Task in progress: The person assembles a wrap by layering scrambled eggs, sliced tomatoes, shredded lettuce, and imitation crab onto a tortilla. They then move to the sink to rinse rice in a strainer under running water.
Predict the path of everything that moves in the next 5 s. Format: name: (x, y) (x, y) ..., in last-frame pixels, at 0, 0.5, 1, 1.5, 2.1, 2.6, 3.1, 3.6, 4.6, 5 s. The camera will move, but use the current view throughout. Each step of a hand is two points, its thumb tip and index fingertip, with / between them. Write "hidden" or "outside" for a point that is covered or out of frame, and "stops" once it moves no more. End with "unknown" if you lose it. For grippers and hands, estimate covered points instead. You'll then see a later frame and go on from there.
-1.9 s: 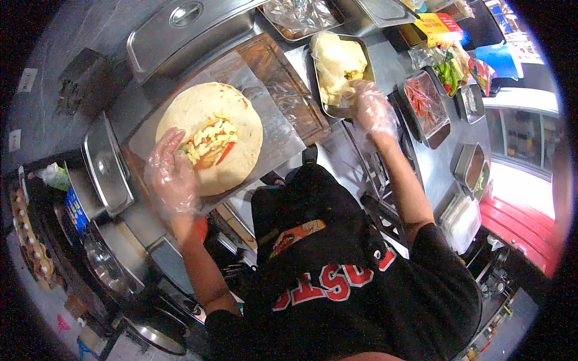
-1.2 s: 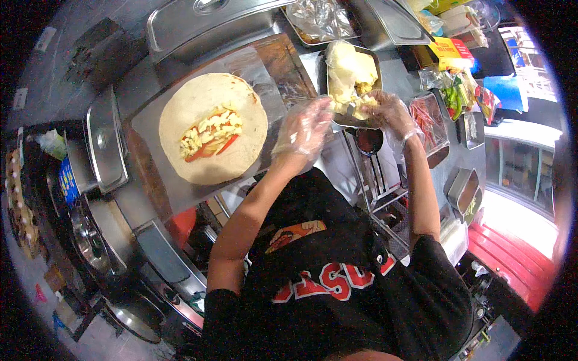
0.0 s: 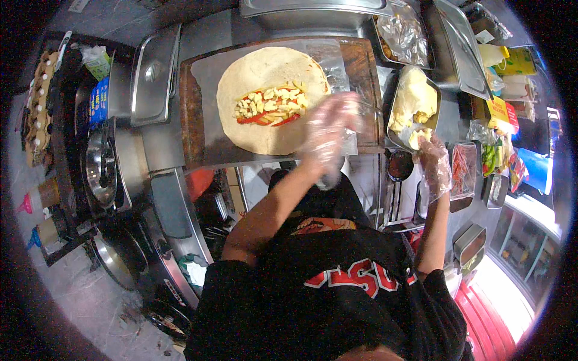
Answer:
handful of shredded lettuce: hidden hidden hidden hidden hidden hidden (466, 257) (470, 260) (445, 175) (275, 86)
left hand: (346, 107)/(348, 94) (229, 113)/(227, 106) (230, 118)/(229, 109) (199, 114)/(201, 104) (341, 88)/(340, 77) (418, 175)/(416, 165) (434, 186)/(430, 178) (437, 185)/(434, 179) (328, 160)/(325, 150) (232, 117)/(225, 103)
right hand: (421, 137)/(417, 131) (422, 133)/(421, 132) (421, 142)/(425, 135) (414, 138)/(418, 125) (452, 252)/(449, 245) (472, 262)/(474, 260) (466, 255)/(469, 254) (471, 262)/(474, 260) (450, 181)/(441, 161) (278, 99)/(265, 88)

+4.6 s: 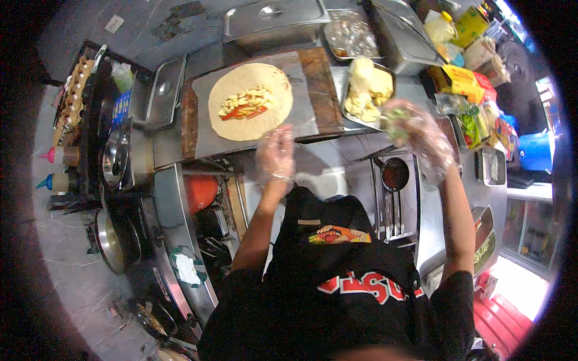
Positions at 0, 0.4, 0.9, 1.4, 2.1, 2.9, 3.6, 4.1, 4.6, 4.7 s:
handful of shredded lettuce: (396, 125) (247, 86) (235, 105) (238, 102) (247, 100) stops
left hand: (287, 134)/(286, 129) (221, 118)/(216, 107) (230, 113)/(226, 103) (236, 108)/(232, 99) (238, 105)/(237, 98) (239, 107)/(237, 98) (223, 110)/(222, 105) (244, 126)/(235, 86) (234, 94)/(238, 91) (236, 94)/(239, 91)
right hand: (399, 124)/(387, 113) (248, 94)/(240, 88) (238, 110)/(232, 97) (240, 107)/(235, 89) (263, 95)/(256, 86) (259, 104)/(256, 96) (261, 93)/(258, 86) (260, 119)/(252, 80) (259, 114)/(261, 80) (259, 110)/(262, 80)

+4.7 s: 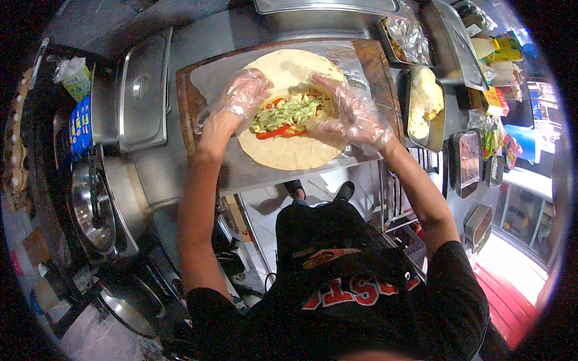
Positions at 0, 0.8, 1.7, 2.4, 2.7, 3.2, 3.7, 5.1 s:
handful of shredded lettuce: hidden hidden hidden hidden hidden (476, 235) (491, 249) (315, 105)
left hand: (265, 91)/(266, 85) (264, 102)/(267, 97) (284, 135)/(272, 94) (204, 128)/(200, 96) (287, 136)/(262, 111) (353, 152)/(330, 127) (357, 158)/(348, 140) (308, 113)/(309, 94)
right hand: (318, 125)/(318, 78) (327, 119)/(325, 88) (318, 123)/(317, 80) (493, 191)/(489, 178) (487, 236)/(487, 234) (477, 234)/(476, 234) (488, 238)/(488, 233) (325, 112)/(322, 97)

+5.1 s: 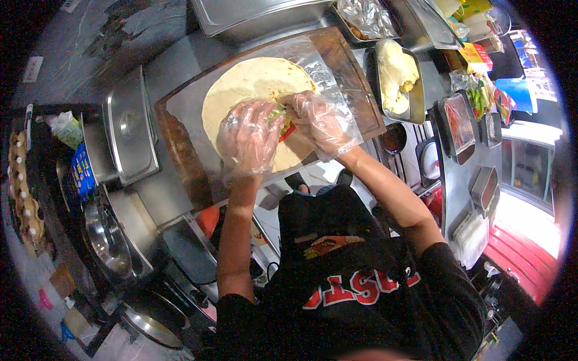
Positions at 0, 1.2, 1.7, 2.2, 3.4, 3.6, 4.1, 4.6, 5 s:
left hand: (274, 121)/(270, 103) (286, 142)/(286, 135) (283, 136)/(279, 126) (291, 131)/(273, 98) (357, 149)/(351, 137) (395, 164)/(384, 155) (414, 172)/(400, 163) (422, 172)/(408, 168) (420, 172)/(410, 169)
right hand: (292, 115)/(287, 101) (305, 106)/(306, 102) (303, 109)/(306, 101) (298, 125)/(298, 98) (493, 193)/(492, 190) (481, 181)/(481, 181) (473, 175)/(474, 174) (473, 169)/(474, 171) (482, 175)/(481, 174)

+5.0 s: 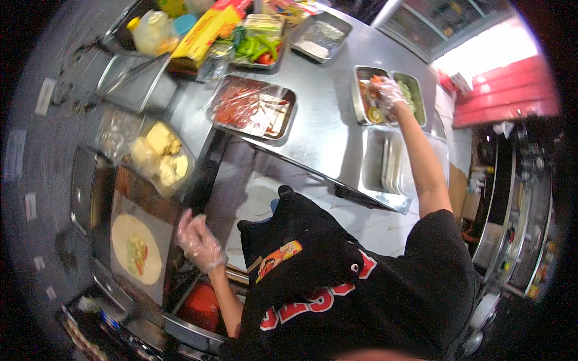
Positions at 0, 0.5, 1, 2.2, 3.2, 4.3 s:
handful of diced tomato: (376, 84) (325, 79) (124, 251) (131, 260) (132, 254) (139, 262)
left hand: (201, 219)/(203, 217) (189, 232)/(189, 230) (141, 282)/(137, 279) (137, 264)/(133, 264) (131, 258)/(128, 258) (141, 263)/(138, 261)
right hand: (373, 83)/(374, 81) (319, 85)/(318, 78) (130, 258)/(127, 246) (134, 256)/(127, 250) (138, 240)/(132, 237) (135, 255)/(131, 252)

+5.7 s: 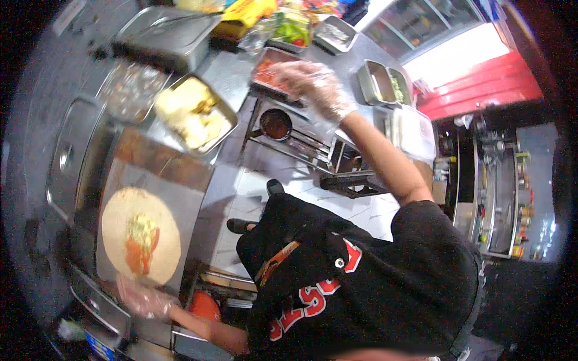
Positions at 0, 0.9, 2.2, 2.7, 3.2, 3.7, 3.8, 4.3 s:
handful of diced tomato: hidden (366, 81) (387, 78) (222, 143) (138, 231) (141, 222) (139, 219) (141, 228)
left hand: (126, 283)/(119, 274) (170, 227)/(162, 224) (175, 230)/(168, 226) (140, 285)/(137, 283) (132, 258)/(126, 253) (139, 233)/(134, 228) (140, 231)/(135, 228) (135, 231)/(133, 228)
right hand: (288, 74)/(280, 73) (362, 80)/(360, 80) (388, 76)/(386, 72) (227, 138)/(217, 134) (145, 227)/(133, 225) (146, 218)/(136, 208) (147, 215)/(138, 206) (144, 211)/(140, 205)

